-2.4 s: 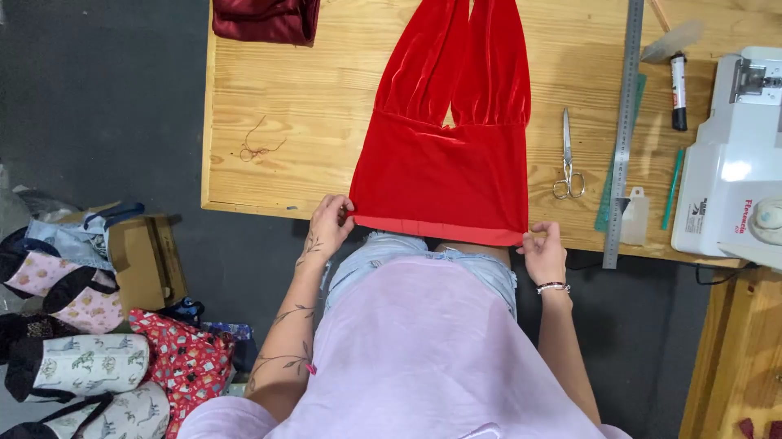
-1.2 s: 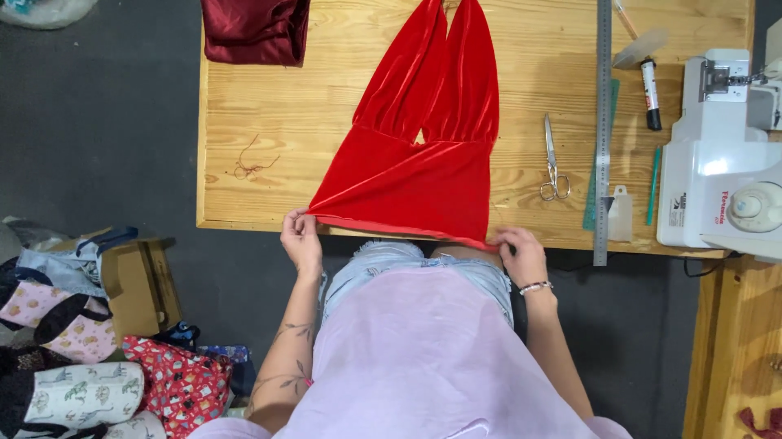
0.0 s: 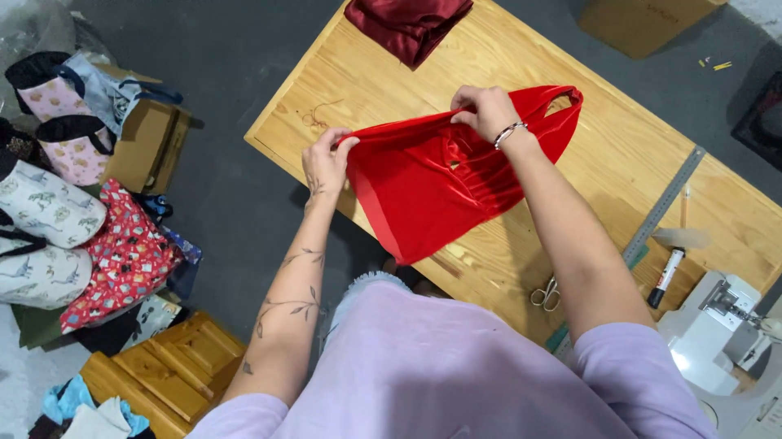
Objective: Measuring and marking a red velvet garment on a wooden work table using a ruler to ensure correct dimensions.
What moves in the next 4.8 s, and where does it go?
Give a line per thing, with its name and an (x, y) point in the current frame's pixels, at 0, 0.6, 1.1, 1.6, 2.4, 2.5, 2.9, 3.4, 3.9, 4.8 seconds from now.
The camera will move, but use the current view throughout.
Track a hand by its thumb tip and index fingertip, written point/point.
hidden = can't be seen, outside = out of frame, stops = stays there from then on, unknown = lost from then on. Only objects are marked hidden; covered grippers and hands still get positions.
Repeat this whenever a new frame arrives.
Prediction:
red velvet halter top: (452, 168) (457, 178) (467, 185) (472, 173) (496, 163) (484, 179) (492, 239) (451, 237) stops
left hand: (357, 138)/(350, 132) (362, 170)/(355, 162) (362, 173)/(355, 167) (400, 214)/(404, 219) (402, 206)/(401, 207) (398, 195)/(397, 196) (393, 234)/(391, 233) (405, 192)/(407, 187) (461, 204)/(470, 202) (468, 224)/(472, 220)
right hand: (454, 118)/(456, 108) (463, 149)/(465, 131) (474, 147)/(461, 136) (484, 180)/(486, 175) (500, 189)/(502, 182) (513, 175)/(516, 167) (538, 234)/(536, 223) (479, 218)/(482, 204) (470, 227)/(473, 215) (477, 239)/(476, 231)

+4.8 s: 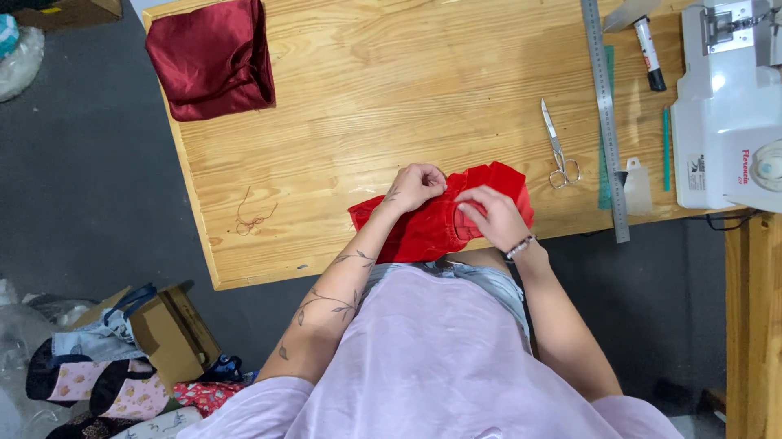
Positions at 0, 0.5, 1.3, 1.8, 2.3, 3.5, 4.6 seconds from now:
red velvet halter top: (440, 219) (441, 221) (441, 222) (435, 211) (431, 213) (423, 200) (449, 191)
left hand: (444, 190)/(445, 183) (446, 198)/(444, 176) (446, 199)/(445, 175) (389, 176)/(389, 170) (374, 219)/(367, 212) (381, 218)/(380, 209) (384, 180)/(384, 171)
right hand: (462, 205)/(455, 199) (452, 199)/(450, 195) (446, 194)/(444, 172) (446, 186)/(446, 176) (444, 187)/(445, 176) (446, 203)/(445, 196) (495, 194)/(498, 185)

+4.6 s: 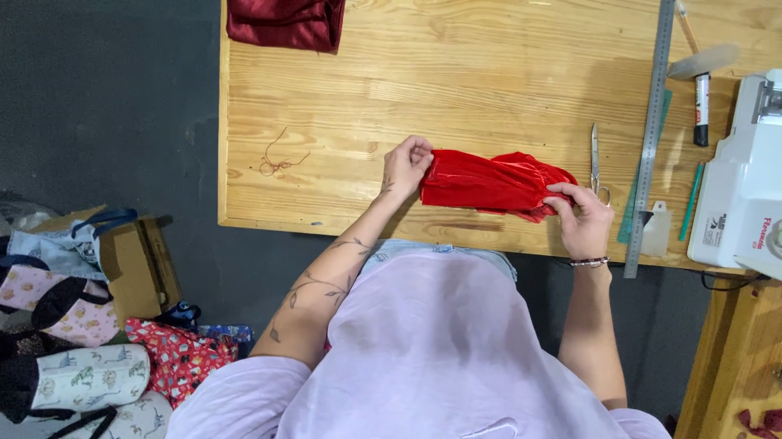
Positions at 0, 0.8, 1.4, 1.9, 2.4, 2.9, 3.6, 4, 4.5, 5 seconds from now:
red velvet halter top: (495, 183) (497, 182) (499, 182) (506, 181) (512, 169) (502, 183) (479, 202) (455, 216) (474, 195) (476, 192)
left hand: (428, 157)/(431, 148) (435, 190)/(432, 181) (446, 174)/(446, 165) (444, 168)/(447, 163) (412, 149)/(408, 149) (409, 161)/(406, 158) (474, 222)/(482, 205) (463, 259)/(463, 187) (400, 204)/(394, 194) (392, 201)/(379, 157)
right hand: (544, 196)/(550, 188) (544, 198)/(550, 189) (545, 198)/(550, 189) (550, 194)/(557, 187) (563, 177)/(576, 171) (576, 185)/(585, 182) (468, 249)/(505, 178) (469, 211)/(469, 203) (570, 173)/(563, 179) (565, 162)/(582, 163)

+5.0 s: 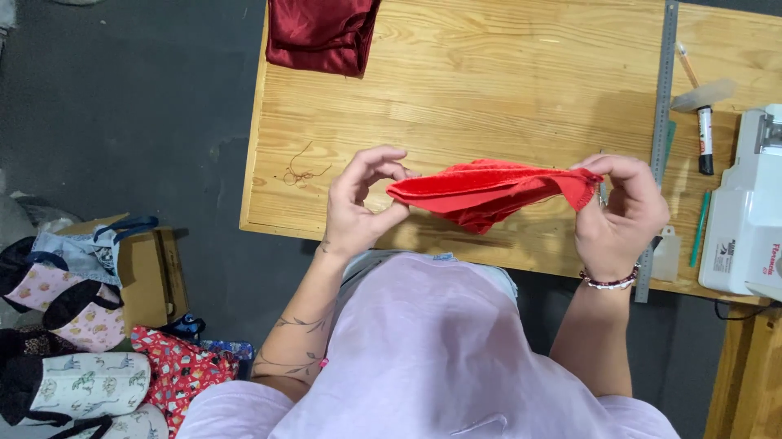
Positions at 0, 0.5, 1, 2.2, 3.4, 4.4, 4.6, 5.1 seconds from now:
red velvet halter top: (489, 193) (472, 184) (496, 191) (516, 204) (549, 190) (526, 196) (517, 195) (500, 209)
left hand: (411, 198)/(402, 156) (402, 164)/(414, 147) (507, 205)/(505, 174) (515, 218)/(499, 187) (479, 232)/(477, 196) (453, 231)/(428, 217) (432, 215)/(407, 208) (408, 222)/(380, 214)
right hand: (571, 168)/(586, 169) (546, 176)/(554, 160) (514, 168)/(530, 153) (514, 215)/(525, 164) (723, 117)/(728, 116) (682, 166)/(671, 150) (640, 174)/(659, 155) (640, 197)/(651, 192)

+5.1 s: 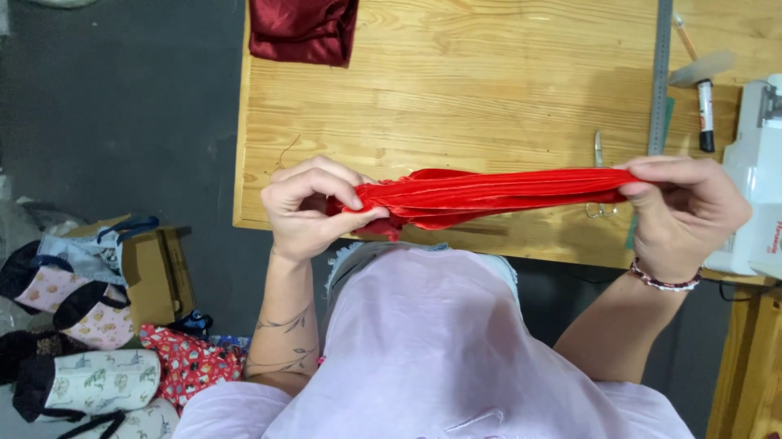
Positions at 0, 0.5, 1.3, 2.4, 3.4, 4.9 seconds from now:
red velvet halter top: (483, 195) (480, 195) (471, 178) (447, 186) (475, 116) (473, 128)
left hand: (387, 212)/(357, 205) (391, 231)/(370, 187) (381, 179)/(382, 155) (427, 143)/(426, 138) (423, 151)/(435, 145) (454, 165)/(462, 155)
right hand: (629, 177)/(641, 171) (649, 165)/(660, 156) (610, 148)/(612, 145) (525, 158)/(528, 151) (539, 180)/(532, 175) (540, 213)/(544, 203)

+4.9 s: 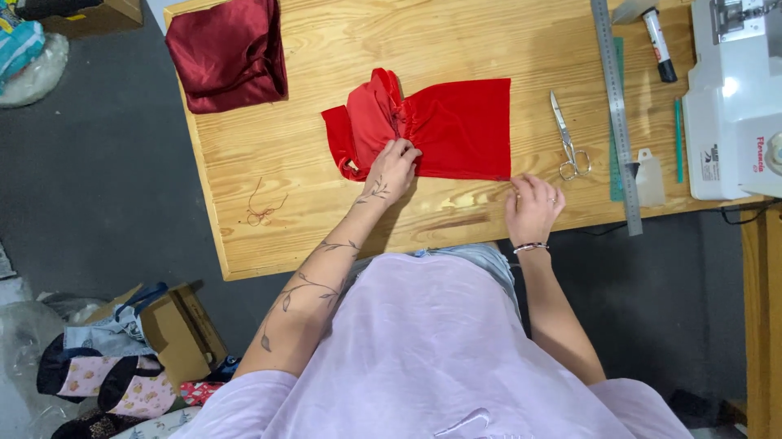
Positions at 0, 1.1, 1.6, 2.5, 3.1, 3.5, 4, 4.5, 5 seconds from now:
red velvet halter top: (422, 127) (431, 126) (441, 127) (439, 128) stops
silver scissors: (567, 141) (560, 179) (538, 226) (494, 219) (492, 217) (487, 212) (486, 217) (488, 215) (491, 212)
left hand: (414, 168)/(418, 156) (515, 185)/(509, 155) (501, 166)/(499, 163) (494, 172)/(489, 165) stops
right hand: (512, 192)/(513, 181) (557, 203)/(567, 196) (514, 243)/(527, 255) (513, 237)/(478, 254) (506, 230)/(477, 246) (485, 230)/(474, 249) (484, 231)/(474, 251) (493, 228)/(475, 249) (495, 227)/(477, 247)

